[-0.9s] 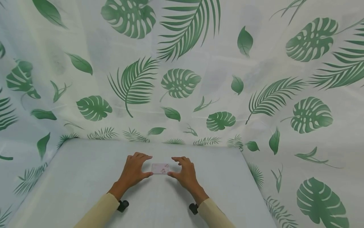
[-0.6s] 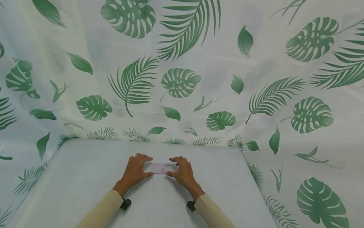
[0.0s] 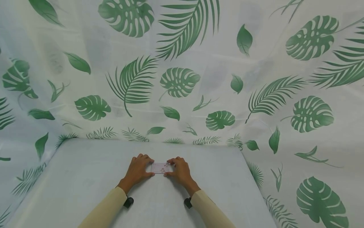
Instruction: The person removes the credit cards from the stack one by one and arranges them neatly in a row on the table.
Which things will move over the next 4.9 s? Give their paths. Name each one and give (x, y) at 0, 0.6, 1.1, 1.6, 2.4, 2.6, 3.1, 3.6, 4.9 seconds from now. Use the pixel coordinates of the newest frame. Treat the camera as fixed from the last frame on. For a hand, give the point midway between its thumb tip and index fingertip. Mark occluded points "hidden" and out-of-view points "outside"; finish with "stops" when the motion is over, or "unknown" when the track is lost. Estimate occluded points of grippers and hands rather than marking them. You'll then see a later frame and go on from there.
pale pink floral card: (160, 168) (160, 167) (158, 166) (153, 167) (144, 170) (141, 171) (135, 174) (129, 177) (115, 184)
left hand: (161, 167) (161, 167) (159, 166) (154, 166) (144, 169) (141, 170) (135, 173) (129, 177) (115, 183)
right hand: (172, 167) (172, 167) (170, 166) (165, 167) (156, 170) (154, 170) (149, 173) (143, 177) (130, 183)

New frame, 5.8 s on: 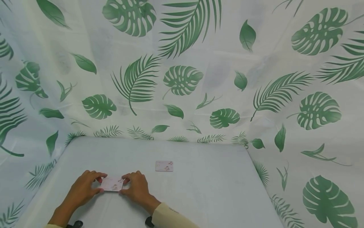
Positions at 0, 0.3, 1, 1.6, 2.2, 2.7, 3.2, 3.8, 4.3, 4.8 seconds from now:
pale pink floral card: (112, 184) (109, 185) (106, 188) stops
left hand: (112, 183) (109, 184) (107, 186) (107, 187) (116, 179) (128, 173) (138, 169) (148, 166) (154, 164) (160, 164)
right hand: (127, 184) (125, 185) (123, 187) (123, 187) (134, 181) (146, 176) (156, 172) (167, 169) (174, 167) (177, 165)

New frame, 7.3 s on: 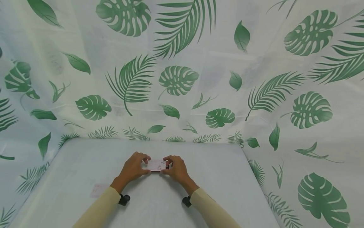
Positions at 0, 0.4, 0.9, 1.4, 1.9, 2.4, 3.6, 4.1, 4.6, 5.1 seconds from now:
pale pink floral card: (156, 165) (153, 167) (149, 169) (145, 173) (137, 178) (133, 182) (129, 187) stops
left hand: (157, 165) (154, 166) (149, 169) (144, 172) (137, 177) (132, 182) (129, 187) stops
right hand: (168, 165) (166, 166) (162, 169) (158, 172) (150, 177) (146, 181) (143, 187) stops

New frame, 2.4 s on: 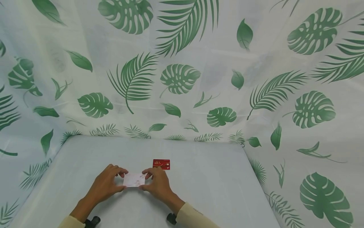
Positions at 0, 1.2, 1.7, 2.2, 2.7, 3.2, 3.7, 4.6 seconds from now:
pale pink floral card: (134, 180) (130, 184) (130, 185) (130, 186) (131, 186) (134, 186) stops
left hand: (134, 180) (130, 185) (131, 186) (130, 186) (131, 185) (137, 177) (147, 173) (158, 165)
right hand: (147, 179) (144, 185) (145, 186) (145, 186) (145, 185) (151, 177) (162, 172) (173, 164)

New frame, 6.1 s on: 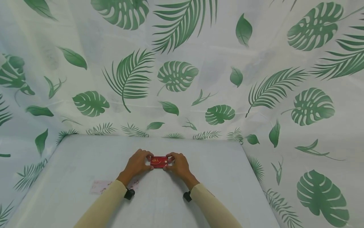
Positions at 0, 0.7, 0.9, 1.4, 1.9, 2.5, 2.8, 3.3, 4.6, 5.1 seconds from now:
red VIP card: (159, 162) (159, 161) (158, 161) (157, 162) (156, 164) (155, 170) (155, 173) (154, 176) (153, 183) (153, 183)
left hand: (159, 162) (160, 161) (160, 161) (158, 162) (157, 164) (156, 170) (156, 173) (155, 176) (154, 182) (154, 183)
right hand: (171, 161) (171, 161) (171, 161) (169, 162) (168, 164) (168, 170) (168, 173) (168, 176) (166, 181) (166, 182)

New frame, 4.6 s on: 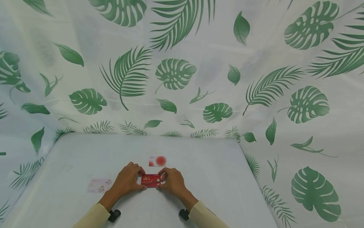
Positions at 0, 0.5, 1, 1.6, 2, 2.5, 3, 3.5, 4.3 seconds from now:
left hand: (152, 180) (152, 181) (152, 181) (153, 173) (156, 167) (157, 163) (158, 161) stops
right hand: (164, 179) (164, 180) (164, 180) (168, 170) (169, 165) (170, 161) stops

